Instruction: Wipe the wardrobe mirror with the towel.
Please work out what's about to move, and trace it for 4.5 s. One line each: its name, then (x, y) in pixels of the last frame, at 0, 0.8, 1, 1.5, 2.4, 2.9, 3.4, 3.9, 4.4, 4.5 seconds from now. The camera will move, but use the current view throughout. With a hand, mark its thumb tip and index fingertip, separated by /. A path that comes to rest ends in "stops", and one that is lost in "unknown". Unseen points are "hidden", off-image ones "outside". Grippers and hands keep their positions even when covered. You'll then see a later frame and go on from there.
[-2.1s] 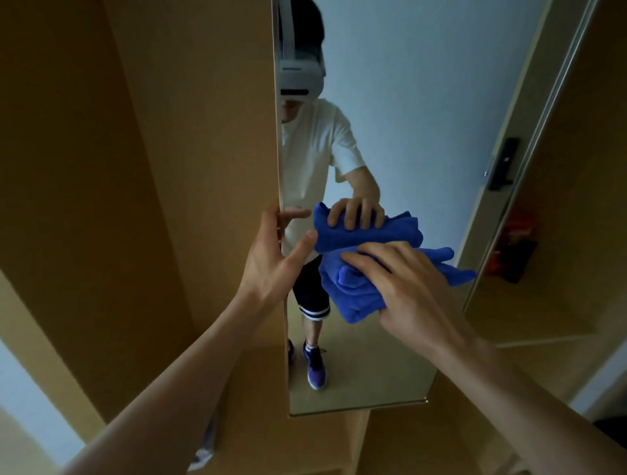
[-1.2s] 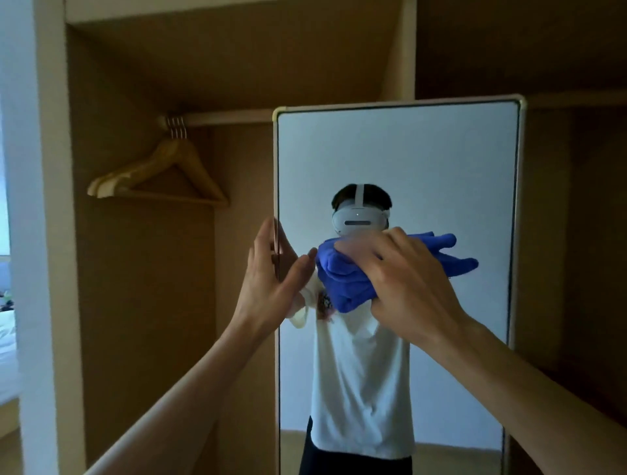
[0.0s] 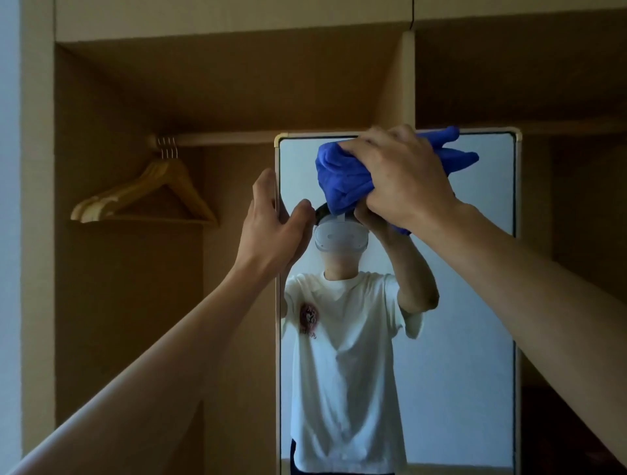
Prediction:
blue towel: (372, 173) (381, 330) (386, 371) outside outside outside outside outside (426, 470) (430, 419)
left hand: (307, 203)/(277, 168) (312, 325)/(282, 295) (310, 356)/(289, 335) outside/(294, 453) outside outside outside outside outside/(398, 429) (422, 464)/(391, 372)
right hand: (370, 183)/(344, 142) (373, 340)/(345, 306) (378, 387)/(351, 347) outside/(350, 464) outside outside outside outside outside/(413, 434) (433, 421)/(409, 384)

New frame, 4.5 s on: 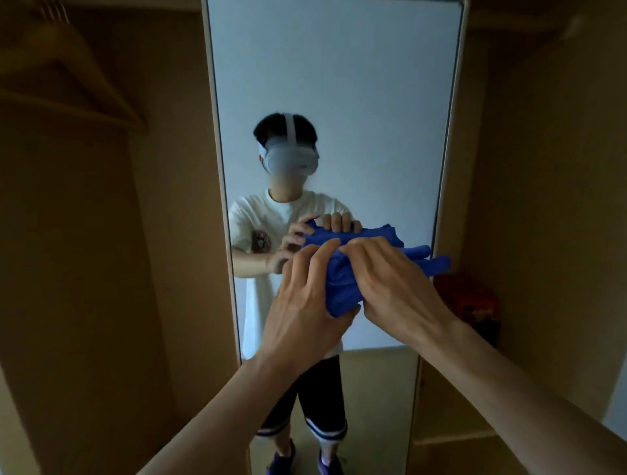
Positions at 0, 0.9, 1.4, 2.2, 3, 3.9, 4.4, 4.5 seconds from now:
blue towel: (364, 275) (385, 22) (385, 42) (382, 187) (364, 329) (362, 473) outside outside
left hand: (356, 307)/(334, 242) (336, 46)/outside (365, 77)/(356, 34) (355, 214)/(350, 176) (347, 351)/(337, 321) outside/(337, 462) outside outside
right hand: (367, 277)/(348, 253) (394, 48)/outside (379, 75)/(371, 13) (379, 205)/(373, 164) (360, 350)/(357, 311) outside/(354, 451) outside outside

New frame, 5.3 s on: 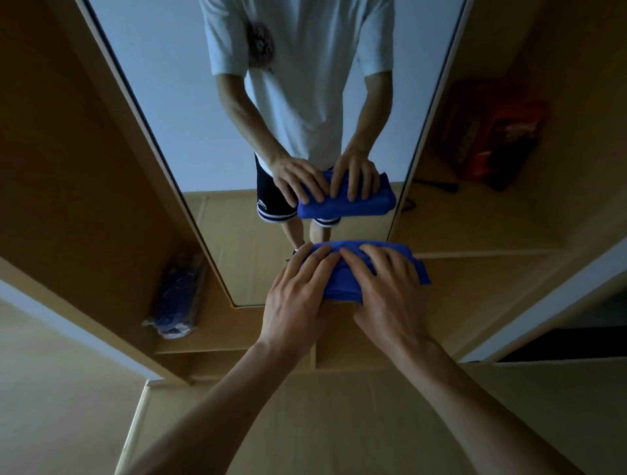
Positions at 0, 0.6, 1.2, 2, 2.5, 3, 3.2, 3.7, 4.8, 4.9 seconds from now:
blue towel: (358, 270) outside hidden hidden hidden hidden outside outside (375, 260) (372, 269)
left hand: (328, 291)/(333, 255) (381, 17)/outside unknown
right hand: (357, 294)/(353, 252) (454, 51)/outside unknown

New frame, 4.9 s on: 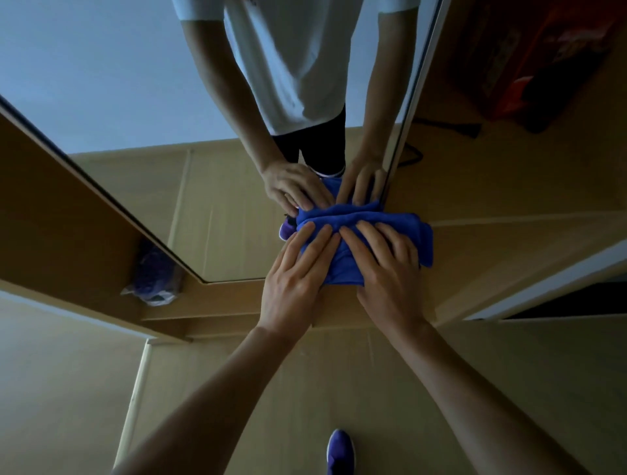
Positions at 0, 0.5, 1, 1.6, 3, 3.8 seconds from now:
blue towel: (360, 247) (352, 283) (354, 296) (335, 234) hidden hidden
left hand: (326, 268)/(327, 233) (324, 300)/(328, 274) (329, 309)/(337, 283) (310, 231)/(315, 172) unknown
right hand: (365, 258)/(352, 225) (354, 299)/(345, 269) (353, 315)/(345, 284) (319, 242)/(320, 199) unknown

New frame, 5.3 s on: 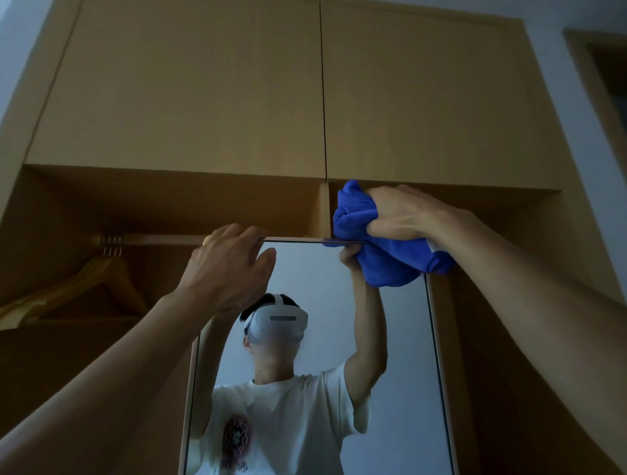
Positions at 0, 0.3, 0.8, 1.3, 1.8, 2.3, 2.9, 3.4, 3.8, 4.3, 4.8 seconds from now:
blue towel: (380, 238) (327, 235) (381, 234) (342, 234) (270, 232) (297, 234) (297, 234) (216, 238) (212, 233) (169, 244) (174, 251)
left hand: (274, 246)/(263, 231) (269, 247)/(263, 238) (266, 248)/(262, 230) (250, 249)/(241, 233) (240, 266)/(218, 223) (223, 298)/(222, 259) (221, 305)/(216, 252) (217, 311)/(202, 263) (124, 243)/(171, 246) (179, 259)/(178, 260) (181, 264)/(175, 262)
right hand: (367, 226)/(369, 220) (323, 226)/(317, 210) (365, 227)/(366, 224) (326, 229)/(320, 211) (250, 225)/(253, 214) (280, 226)/(278, 221) (278, 229)/(275, 218) (194, 236)/(194, 216) (212, 233)/(173, 242) (191, 236)/(140, 204) (231, 230)/(222, 158)

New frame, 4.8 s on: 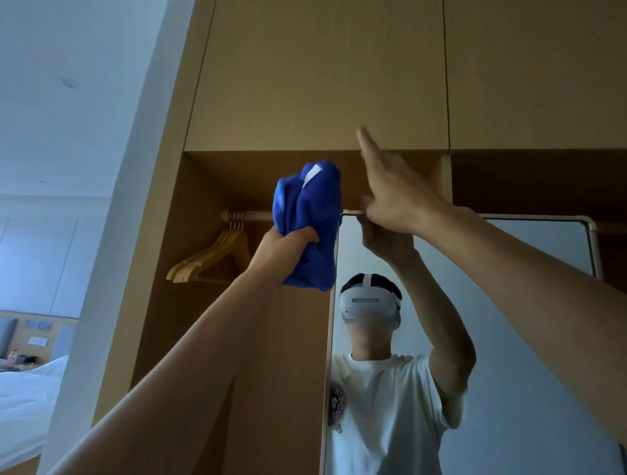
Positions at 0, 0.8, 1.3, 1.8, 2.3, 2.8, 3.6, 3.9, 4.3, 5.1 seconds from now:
blue towel: (309, 223) (308, 271) (319, 243) (313, 357) (309, 362) (307, 374) (304, 410) outside (302, 444) (300, 462)
left hand: (316, 235)/(307, 233) (322, 302)/(309, 275) (333, 262)/(321, 247) (317, 386)/(320, 363) (321, 383)/(314, 352) (323, 406)/(317, 377) (323, 431)/(323, 406) outside (320, 471)/(320, 454) outside/(314, 474)
right hand: (361, 203)/(356, 132) (360, 220)/(343, 207) (363, 231)/(351, 230) (348, 231)/(336, 205) (336, 255)/(324, 245) (343, 343)/(318, 325) (347, 396)/(317, 364) (348, 407)/(317, 387) (345, 413)/(319, 397) outside

